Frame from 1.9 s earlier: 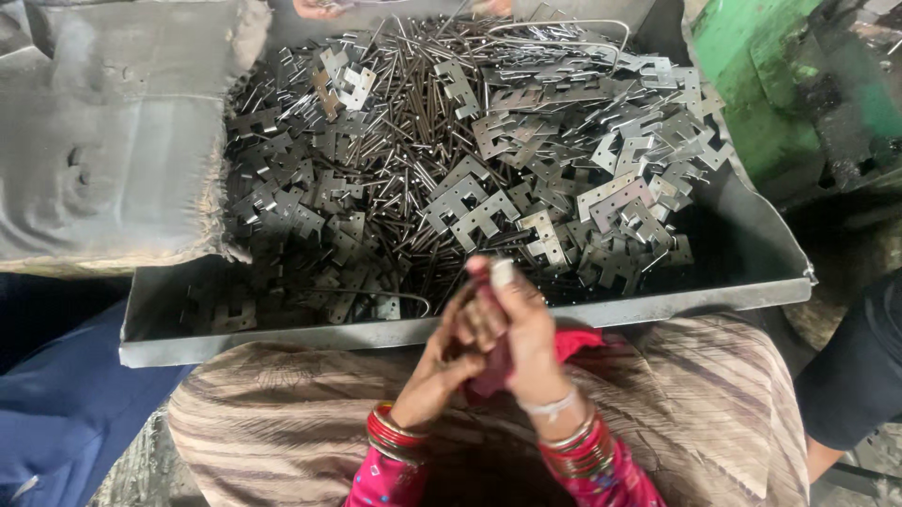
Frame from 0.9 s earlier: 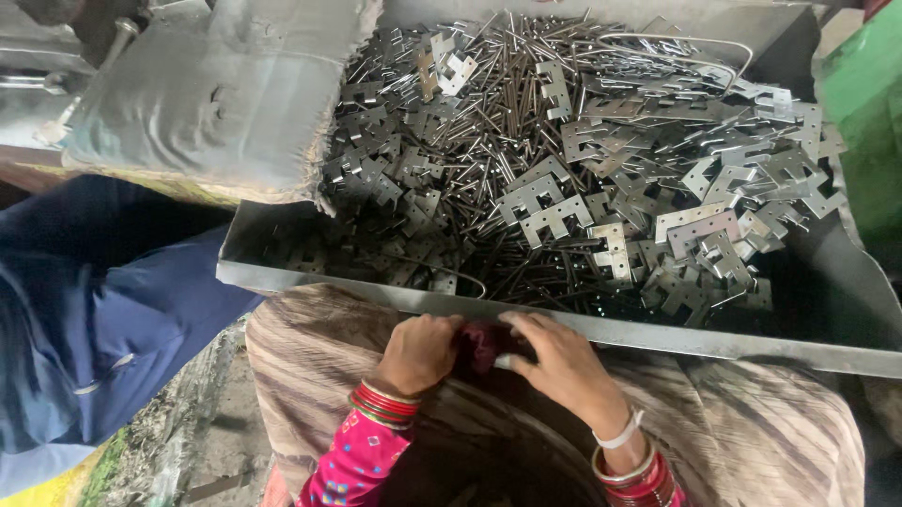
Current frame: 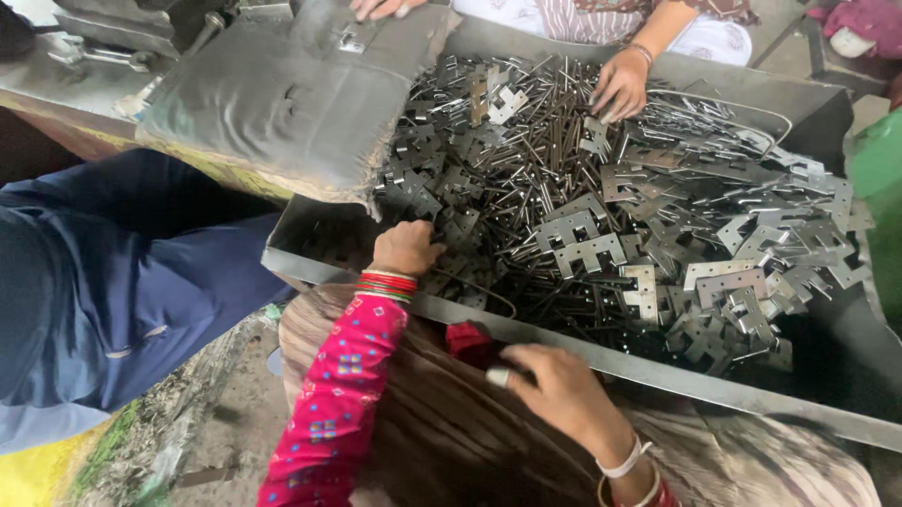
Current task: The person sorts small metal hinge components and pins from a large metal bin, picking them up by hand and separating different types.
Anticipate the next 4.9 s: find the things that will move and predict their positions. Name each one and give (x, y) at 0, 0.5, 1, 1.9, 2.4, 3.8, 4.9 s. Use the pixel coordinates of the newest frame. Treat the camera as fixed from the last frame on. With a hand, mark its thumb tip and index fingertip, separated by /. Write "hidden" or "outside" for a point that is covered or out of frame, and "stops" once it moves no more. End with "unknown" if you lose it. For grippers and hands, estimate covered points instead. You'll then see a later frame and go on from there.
U-shaped metal rod: (472, 287) hidden hidden hidden (478, 274) outside (869, 359)
left hand: (444, 248)/(426, 240) (451, 257)/(434, 257) (436, 249)/(433, 250) (426, 229)/(427, 234) (400, 224)/(397, 227) (486, 288)/(466, 273) (486, 296)/(470, 272)
right hand: (497, 384)/(505, 354) (486, 278)/(479, 261) (471, 266)/(459, 255) (453, 275)/(451, 270) (533, 281)/(500, 248) outside (879, 445)/outside

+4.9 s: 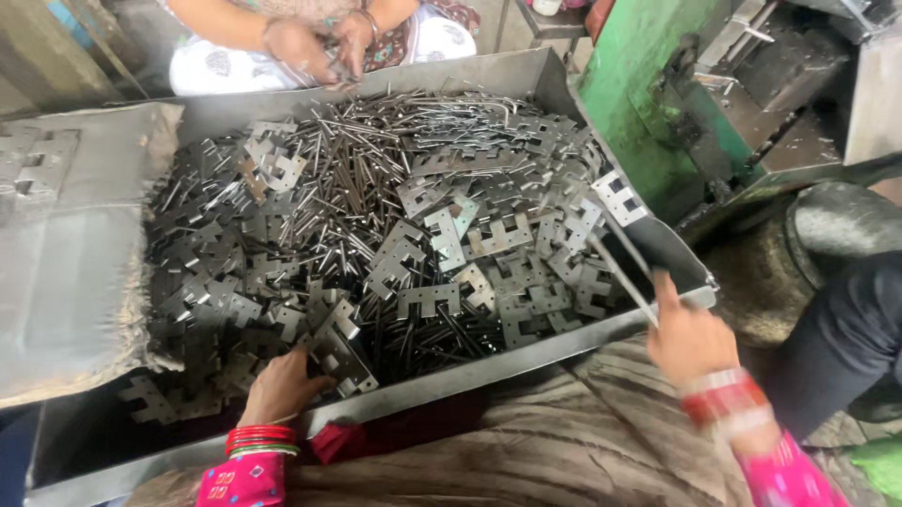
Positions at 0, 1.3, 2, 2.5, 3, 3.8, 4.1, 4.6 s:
U-shaped metal rod: (624, 268) (594, 307) (501, 265) stops
steel hinge leaf: hidden hidden hidden (309, 336) (306, 318) (320, 325) (352, 323) (259, 290)
steel hinge leaf: hidden hidden hidden hidden (448, 292) (434, 336) (402, 332) (273, 285)
left hand: (331, 381)/(304, 365) (331, 389)/(312, 363) (314, 396)/(313, 381) (307, 324)/(303, 321) (288, 327)/(274, 296) (319, 332)/(325, 308) (350, 356)/(343, 331) (260, 321)/(252, 297)
right hand: (658, 329)/(665, 272) (648, 370)/(658, 318) (489, 319)/(500, 283) (409, 316)/(416, 295) (427, 305)/(427, 297) (419, 310)/(408, 307) (387, 338)/(393, 314) (479, 296)/(483, 280)

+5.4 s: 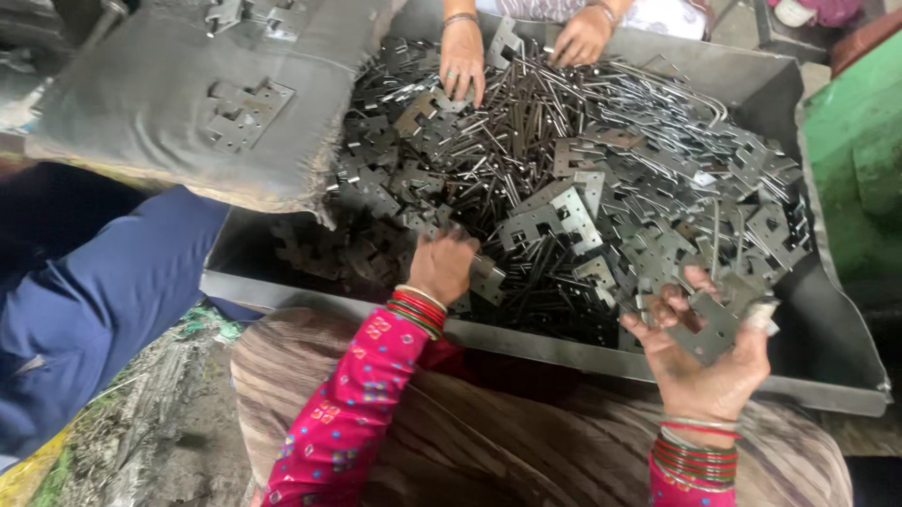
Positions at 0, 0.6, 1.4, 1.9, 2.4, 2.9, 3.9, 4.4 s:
steel hinge leaf: (716, 318) (596, 298) (577, 290) (429, 178) (212, 88) (208, 110) stops
steel hinge leaf: hidden (492, 270) (556, 282) (431, 177) (213, 88) (214, 113) stops
steel hinge leaf: hidden hidden hidden hidden (572, 282) (714, 292) (536, 296) (645, 274)
steel hinge leaf: hidden hidden hidden hidden hidden hidden (477, 219) (461, 191)
left hand: (465, 266)/(472, 246) (494, 256)/(479, 240) (541, 304)/(546, 276) (414, 201)/(424, 175) (226, 87)/(185, 54) (484, 287)/(500, 273) (451, 222)/(466, 196) (442, 205)/(453, 175)
right hand: (770, 310)/(697, 281) (578, 311)/(588, 304) (568, 288)/(553, 267) (581, 243)/(592, 231) (602, 275)/(604, 253) (804, 287)/(730, 259) (544, 315)/(539, 298) (617, 262)/(618, 248)

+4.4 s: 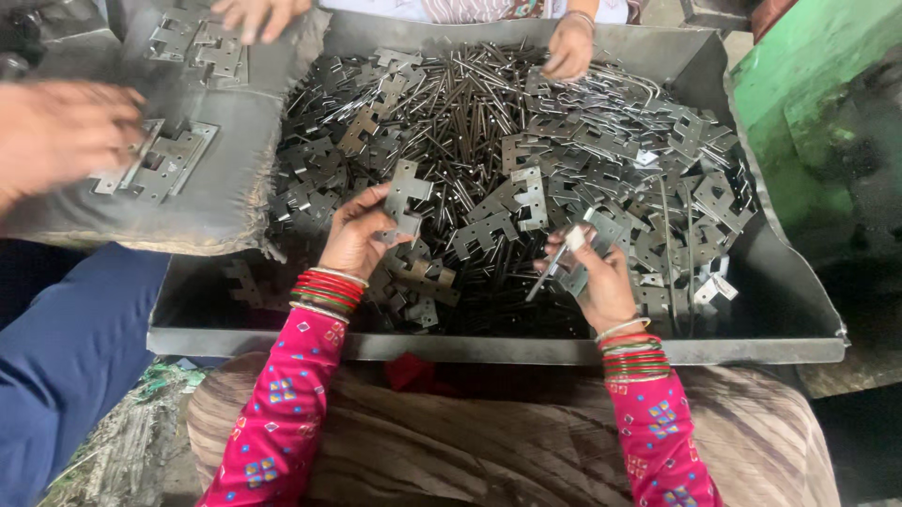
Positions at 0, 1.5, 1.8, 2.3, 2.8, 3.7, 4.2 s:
steel hinge leaf: (589, 253) (188, 153) (188, 153) (188, 153) (188, 153) hidden hidden
steel hinge leaf: (403, 201) (196, 153) (196, 153) (196, 153) (196, 153) hidden hidden
steel hinge leaf: hidden (668, 282) (544, 274) (525, 274) (498, 266) (178, 150) (191, 154)
steel hinge leaf: hidden hidden hidden (409, 231) (487, 268) (185, 153) (198, 155)
left hand: (388, 218)/(395, 186) (437, 294)/(446, 271) (451, 290)/(451, 263) (398, 209)/(413, 217) (502, 293)/(479, 255) (273, 116)/(251, 119) (416, 270)/(432, 248)
right hand: (564, 246)/(563, 233) (729, 255)/(694, 248) (518, 281)/(515, 279) (503, 282)/(503, 272) (504, 257)/(483, 261) (485, 251)/(471, 216) (575, 230)/(573, 221)

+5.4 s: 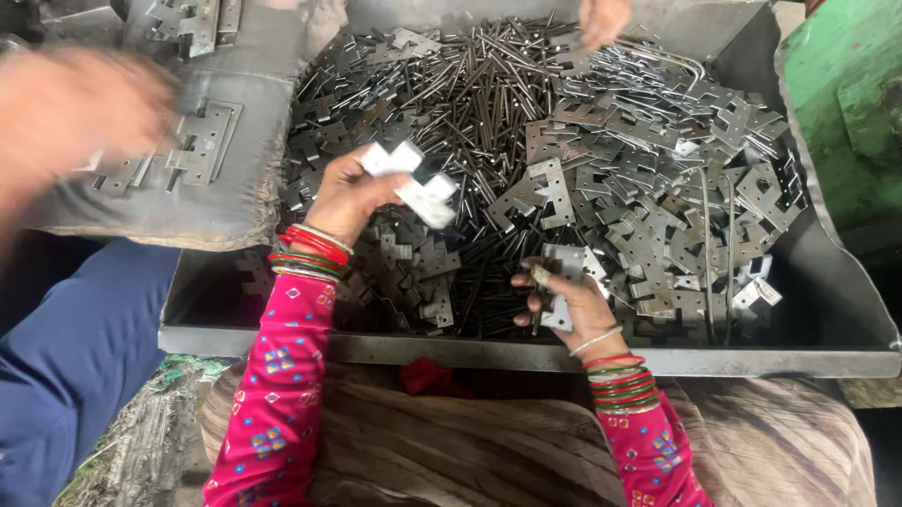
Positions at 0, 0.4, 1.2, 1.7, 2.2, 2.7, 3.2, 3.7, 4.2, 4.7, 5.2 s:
steel hinge leaf: (562, 284) (523, 254) (168, 145) (202, 137) (202, 137) (202, 137) (202, 137) hidden hidden hidden hidden
steel hinge leaf: (410, 182) (508, 257) (172, 147) (209, 139) (209, 139) (209, 139) (209, 139) hidden hidden hidden hidden
steel hinge leaf: hidden hidden (638, 234) (718, 268) (515, 285) (643, 253) (519, 258) (424, 163) (262, 97) (196, 140) (196, 140)
steel hinge leaf: hidden hidden hidden hidden (469, 236) (410, 188) (503, 251) (424, 163) (261, 97) (203, 141) (203, 141)
steel hinge leaf: hidden hidden hidden hidden hidden hidden hidden hidden (614, 261) (634, 263) (624, 253)
left hand: (414, 187)/(416, 162) (519, 279)/(508, 242) (288, 130)/(235, 91) (448, 266)/(445, 244) (487, 262)/(485, 219) (390, 155)/(421, 160) (493, 264)/(505, 235) (408, 194)/(415, 156) (261, 128)/(252, 86) (360, 159)/(349, 125) (412, 234)/(411, 218)
right hand: (543, 271)/(528, 264) (532, 247)/(509, 245) (618, 244)/(630, 232) (760, 243)/(730, 246) (530, 298)/(524, 278) (632, 241)/(631, 233) (508, 274)/(521, 250) (613, 281)/(594, 264) (659, 255)/(663, 257) (679, 258)/(673, 241) (599, 261)/(602, 245)

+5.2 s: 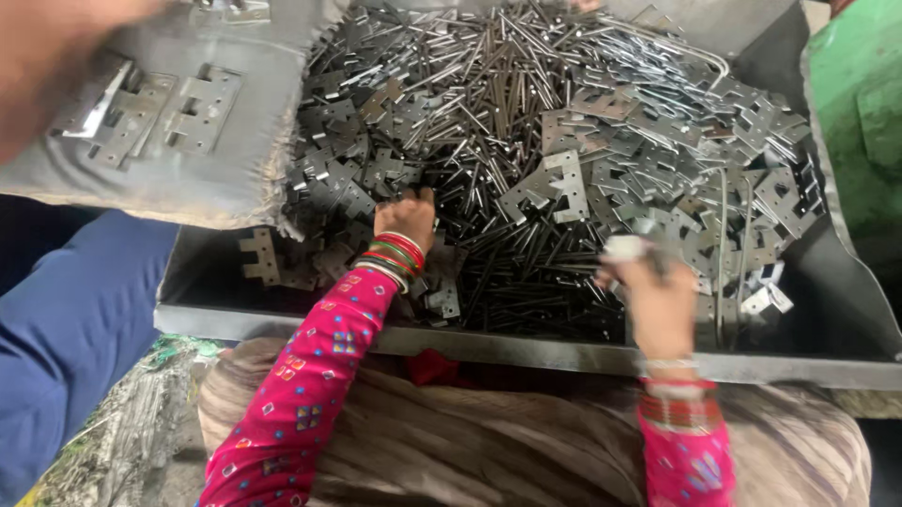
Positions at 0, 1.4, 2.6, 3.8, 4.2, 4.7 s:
steel hinge leaf: (641, 251) (549, 262) hidden (189, 107) (189, 107) hidden
steel hinge leaf: hidden (531, 250) hidden (196, 108) (196, 108) hidden
steel hinge leaf: hidden hidden (636, 264) (526, 232) (638, 253) (536, 207)
steel hinge leaf: hidden hidden hidden hidden (444, 126) (494, 190)
left hand: (422, 218)/(422, 201) (541, 257)/(519, 232) (340, 115)/(310, 80) (441, 199)/(428, 189) (411, 155)/(424, 120) (484, 212)/(477, 208)
right hand: (617, 258)/(621, 242) (577, 233)/(541, 247) (705, 267)/(700, 241) (526, 255)/(531, 245) (654, 216)/(642, 222) (534, 224)/(538, 200)

